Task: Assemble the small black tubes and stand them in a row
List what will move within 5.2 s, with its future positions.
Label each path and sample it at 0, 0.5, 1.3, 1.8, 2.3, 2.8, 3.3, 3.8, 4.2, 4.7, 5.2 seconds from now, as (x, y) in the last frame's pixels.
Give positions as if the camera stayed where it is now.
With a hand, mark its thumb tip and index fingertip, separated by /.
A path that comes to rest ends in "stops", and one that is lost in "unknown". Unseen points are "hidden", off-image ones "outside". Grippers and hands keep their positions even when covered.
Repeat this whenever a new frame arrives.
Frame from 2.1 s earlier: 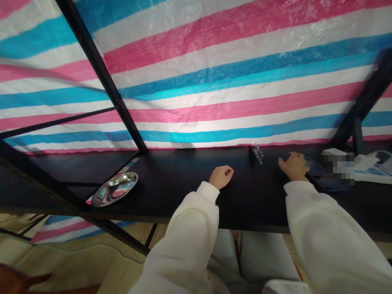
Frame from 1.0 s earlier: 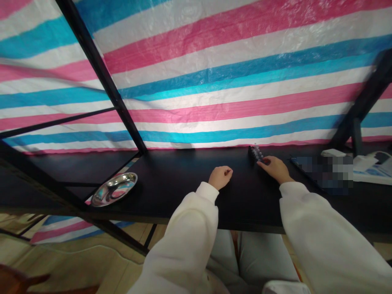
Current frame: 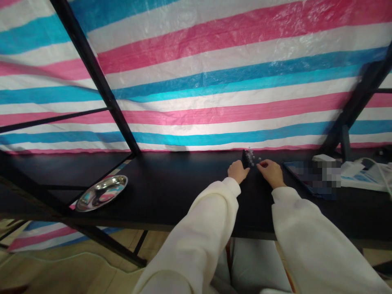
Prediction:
small clear insert: hidden (257, 164) (245, 167) (245, 168) (244, 166) (243, 165) hidden hidden hidden hidden hidden
left hand: (250, 169)/(243, 168) (247, 166)/(245, 167) (240, 164)/(239, 167) (241, 166)/(240, 167) (242, 166)/(241, 167) (243, 167)/(243, 169) (243, 168)/(243, 170) (242, 168)/(243, 170) (244, 171)/(242, 172) stops
right hand: (258, 165)/(259, 166) (257, 165)/(258, 166) (249, 172)/(246, 170) (249, 172)/(245, 170) (248, 170)/(245, 168) (247, 171)/(243, 166) (246, 172)/(241, 166) (246, 172)/(240, 165) (255, 167)/(248, 162) stops

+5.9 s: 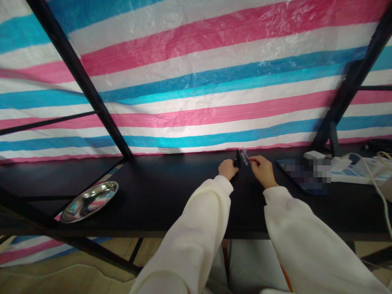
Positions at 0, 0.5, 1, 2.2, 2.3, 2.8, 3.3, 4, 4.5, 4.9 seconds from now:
small black tube: hidden hidden hidden hidden (236, 163) (229, 169) (226, 168) (224, 168) (225, 168) (228, 170)
small clear insert: hidden hidden hidden hidden hidden hidden (241, 166) (238, 169) (237, 170) (233, 169)
left hand: (236, 170)/(234, 168) (236, 167)/(233, 165) (236, 170)/(233, 167) (241, 167)/(240, 165) (238, 168)/(236, 167) (229, 169)/(227, 169) (227, 168)/(225, 169) (226, 168)/(225, 169) (227, 168)/(225, 168) (229, 172)/(228, 171)
right hand: (254, 162)/(248, 160) (255, 162)/(250, 159) (257, 161)/(251, 159) (258, 162)/(255, 159) (255, 163)/(253, 161) (244, 165)/(248, 165) (247, 171)/(245, 172) (244, 173)/(242, 173) (242, 172)/(240, 172) (237, 172)/(234, 169)

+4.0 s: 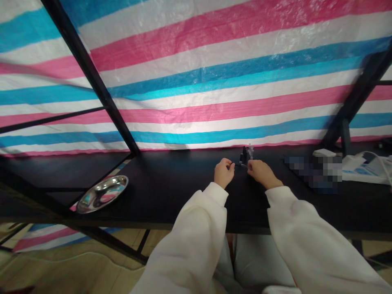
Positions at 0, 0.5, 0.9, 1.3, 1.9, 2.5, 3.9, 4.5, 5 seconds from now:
small black tube: (232, 164) (232, 165) (236, 166) (236, 166) (231, 166) (236, 159) stops
left hand: (233, 164)/(232, 165) (234, 164)/(233, 164) (236, 168)/(235, 167) (238, 167)/(234, 164) (232, 171)/(231, 172) (237, 165)/(236, 165) (226, 168)/(227, 168) stops
right hand: (251, 170)/(249, 170) (249, 169)/(247, 169) (244, 169)/(241, 166) (241, 170)/(237, 166) (252, 161)/(248, 160) (259, 158)/(255, 157) (254, 162)/(256, 159) (250, 156)/(253, 156) (252, 155)/(250, 155)

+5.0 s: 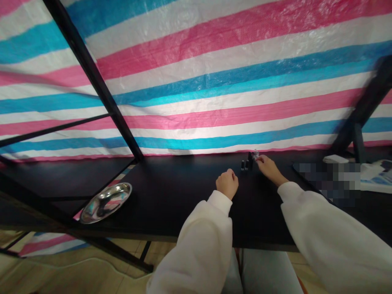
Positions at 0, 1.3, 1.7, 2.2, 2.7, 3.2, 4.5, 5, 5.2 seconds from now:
small clear insert: (257, 158) (246, 163) (245, 166) (243, 167) hidden hidden hidden hidden hidden
left hand: (233, 176)/(234, 177) (246, 177)/(244, 170) (242, 171)/(241, 168) (244, 172)/(243, 168) (247, 175)/(246, 172) (249, 174)/(247, 172) (248, 176)/(249, 178) (241, 178)/(240, 177) (238, 179)/(237, 180)
right hand: (258, 161)/(256, 161) (243, 171)/(244, 172) (246, 164)/(246, 170) (244, 168)/(245, 177) (246, 168)/(247, 176) (248, 167)/(243, 169) (243, 172)/(236, 169) (252, 166)/(248, 164) (255, 165)/(250, 164)

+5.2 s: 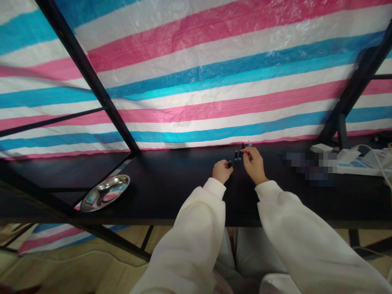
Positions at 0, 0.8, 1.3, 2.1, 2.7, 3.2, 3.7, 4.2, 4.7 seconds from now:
small black tube: (229, 164) (230, 156) stops
left hand: (231, 168)/(230, 169) (232, 162)/(232, 161) (233, 162)/(232, 161) (228, 167)/(225, 167) (228, 168)/(226, 172) (230, 168)/(228, 174) stops
right hand: (246, 154)/(242, 153) (257, 153)/(252, 151) (256, 153)/(251, 152) (256, 153)/(251, 152) (262, 149)/(259, 147) (250, 153)/(251, 152) (250, 149)/(250, 151) (243, 150)/(244, 148) (245, 150)/(245, 149)

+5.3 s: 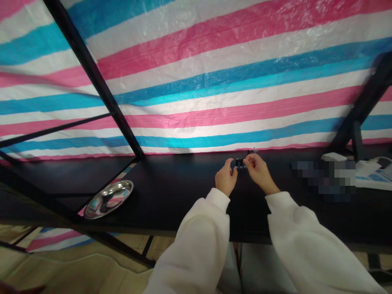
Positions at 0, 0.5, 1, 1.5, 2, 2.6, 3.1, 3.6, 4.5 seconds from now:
small black tube: (233, 165) (234, 170) (235, 170) (234, 168) (235, 172) (236, 173) (230, 172) (231, 163) (231, 164)
small clear insert: (244, 162) (238, 168) hidden hidden hidden hidden hidden hidden hidden
left hand: (235, 168)/(232, 160) (237, 173)/(236, 172) (243, 170)/(240, 169) (241, 168)/(240, 168) (245, 173)/(243, 171) (246, 174)/(245, 174) (233, 177)/(232, 176) (233, 170)/(232, 170) (230, 173)/(228, 171)
right hand: (244, 159)/(246, 161) (238, 169)/(240, 169) (243, 166)/(242, 170) (243, 167)/(242, 170) (244, 166)/(242, 167) (240, 171)/(237, 166) (258, 161)/(255, 159) (262, 159)/(259, 158) (263, 158)/(259, 157)

